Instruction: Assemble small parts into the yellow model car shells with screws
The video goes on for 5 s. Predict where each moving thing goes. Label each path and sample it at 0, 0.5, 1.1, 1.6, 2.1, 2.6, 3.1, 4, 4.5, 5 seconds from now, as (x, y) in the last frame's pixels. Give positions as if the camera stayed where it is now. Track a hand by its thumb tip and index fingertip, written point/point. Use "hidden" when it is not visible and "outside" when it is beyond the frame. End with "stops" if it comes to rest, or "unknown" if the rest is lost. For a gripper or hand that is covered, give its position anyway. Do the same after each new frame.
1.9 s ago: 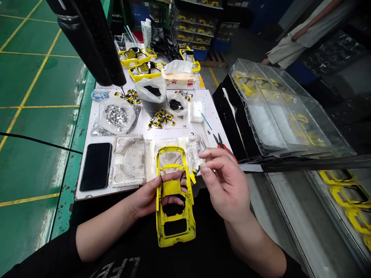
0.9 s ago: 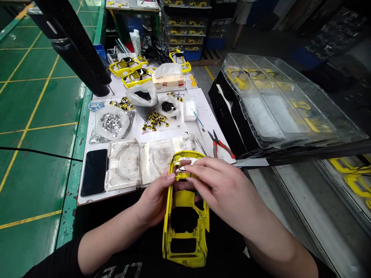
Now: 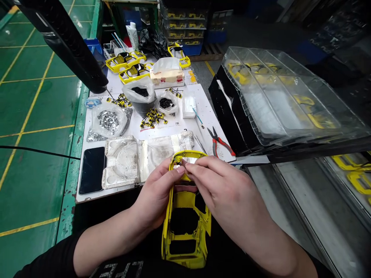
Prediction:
yellow model car shell: (185, 210) (187, 209) (191, 214) (192, 215) (188, 215) (188, 213) (189, 214) (180, 213) (169, 207) (171, 207)
small yellow and black linked part: (179, 164) (189, 170) (196, 170) (197, 171) (192, 171) (192, 170) (192, 171) (182, 170) (171, 167) (172, 166)
left hand: (189, 167)/(191, 162) (185, 167)/(188, 167) (192, 170)/(190, 164) (192, 171)/(187, 166) (188, 171)/(184, 167) (186, 169)/(184, 164) (187, 170)/(183, 165) (174, 173)/(175, 164) (163, 168)/(166, 164) (161, 167)/(167, 165)
right hand: (196, 174)/(185, 166) (206, 172)/(205, 161) (206, 174)/(202, 167) (208, 175)/(208, 162) (203, 173)/(200, 164) (205, 172)/(203, 163) (205, 172)/(206, 163) (195, 172)/(196, 162) (184, 166)/(186, 157) (187, 167)/(188, 156)

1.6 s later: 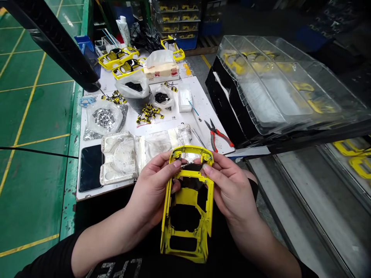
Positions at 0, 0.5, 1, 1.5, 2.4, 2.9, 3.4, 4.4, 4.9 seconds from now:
yellow model car shell: (188, 204) (184, 205) (184, 203) (185, 204) (176, 204) (166, 198) stops
small yellow and black linked part: (191, 161) (187, 162) (187, 161) (187, 162) (177, 162) (166, 160) (168, 159) (163, 158) (161, 160)
left hand: (186, 161)/(182, 157) (182, 161)/(179, 158) (181, 160)/(178, 156) (182, 161)/(178, 157) (169, 164)/(170, 156) (158, 161)/(161, 157) (157, 160)/(163, 158) (157, 159)/(163, 157) (156, 159)/(162, 155)
right hand: (203, 164)/(203, 152) (198, 163)/(196, 155) (200, 162)/(199, 153) (200, 162)/(201, 154) (190, 162)/(192, 153) (179, 158)/(181, 149) (182, 159)/(184, 149) (169, 156)/(166, 144) (165, 157)/(163, 144)

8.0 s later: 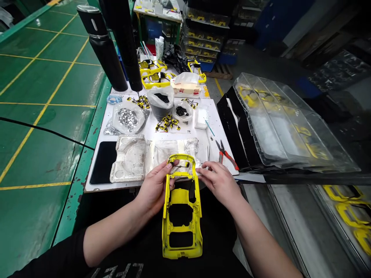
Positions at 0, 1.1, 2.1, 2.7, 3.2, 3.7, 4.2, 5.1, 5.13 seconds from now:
yellow model car shell: (182, 206) (176, 194) (176, 192) (175, 192) (176, 196) (175, 203) stops
black electric screwdriver: (125, 39) (125, 39) (125, 39) (125, 39) (128, 24) (204, 83) (202, 119) (198, 123) (198, 122)
left hand: (175, 165)/(176, 161) (169, 164)/(174, 163) (168, 162)/(174, 161) (167, 162)/(174, 160) (169, 163)/(174, 160) stops
right hand: (200, 175)/(197, 170) (158, 101)/(163, 100) (144, 103)/(140, 99) (135, 97)/(132, 92) (110, 66)/(117, 34) (156, 117)/(162, 86) (178, 124)/(168, 117) (162, 147)/(164, 136) (162, 147)/(163, 136)

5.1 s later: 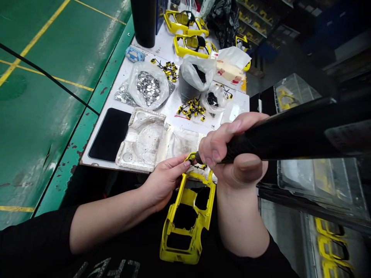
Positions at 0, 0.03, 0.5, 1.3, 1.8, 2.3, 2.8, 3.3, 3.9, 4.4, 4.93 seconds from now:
yellow model car shell: (188, 208) (188, 208) (188, 209) (187, 208) (187, 208) (187, 208) (193, 212) (196, 214) (203, 220) (200, 219) (198, 217)
small yellow and black linked part: (198, 164) (197, 164) (198, 164) (198, 165) (198, 165) (198, 165) (199, 164) (204, 167) (208, 170) stops
black electric screwdriver: (299, 133) (298, 132) (291, 124) (284, 123) (284, 124) (289, 121) (282, 88) (219, 8) stops
left hand: (195, 161)/(200, 157) (195, 161)/(200, 157) (195, 162)/(198, 157) (195, 162)/(199, 158) (195, 163)/(199, 156) (195, 163)/(198, 160) (198, 166)/(197, 160) (200, 167)/(197, 161) (201, 180)/(209, 165) (203, 182)/(209, 167) (202, 185)/(208, 168)
right hand: (245, 163)/(233, 137) (244, 162)/(234, 136) (236, 145)/(234, 124) (233, 137)/(233, 122) (232, 138)/(231, 127) (227, 138)/(230, 130) (253, 127)/(237, 106) (217, 196)/(210, 184) (217, 211)/(207, 195) (212, 210)/(201, 190) (209, 209)/(196, 194)

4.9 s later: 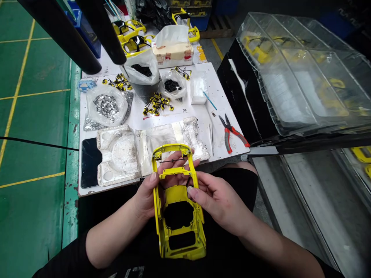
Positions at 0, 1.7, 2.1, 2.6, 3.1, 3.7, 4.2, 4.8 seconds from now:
yellow model car shell: (177, 202) (162, 200) (160, 197) (159, 195) (159, 199) stops
small yellow and black linked part: (171, 157) (158, 158) stops
black electric screwdriver: (103, 27) (103, 27) (103, 27) (103, 27) (103, 27) (103, 27) (103, 27) outside
left hand: (160, 173)/(179, 154) (147, 174)/(170, 157) stops
right hand: (187, 191)/(179, 182) (139, 71)/(143, 72) (144, 69)/(140, 61) (139, 88)/(148, 83) (143, 114)/(146, 106) (67, 117)/(63, 104) (72, 81)/(98, 69) outside

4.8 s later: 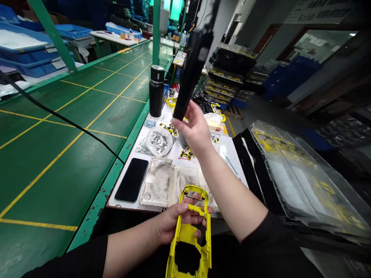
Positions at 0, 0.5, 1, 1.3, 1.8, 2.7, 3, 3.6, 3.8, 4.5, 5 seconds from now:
black electric screwdriver: (191, 73) (239, 122) (272, 195) (272, 192) (256, 185) (247, 183) (248, 185) (248, 184) (247, 184) (246, 184) (251, 182)
right hand: (170, 117)/(179, 100) (214, 136)/(208, 124) (304, 204)/(275, 175) (281, 193)/(261, 176) (259, 190)/(244, 172) (241, 182)/(235, 177) (239, 182)/(236, 181) (241, 182)/(235, 177) (239, 183)/(234, 178) (238, 180)/(233, 183) (235, 174)/(234, 183)

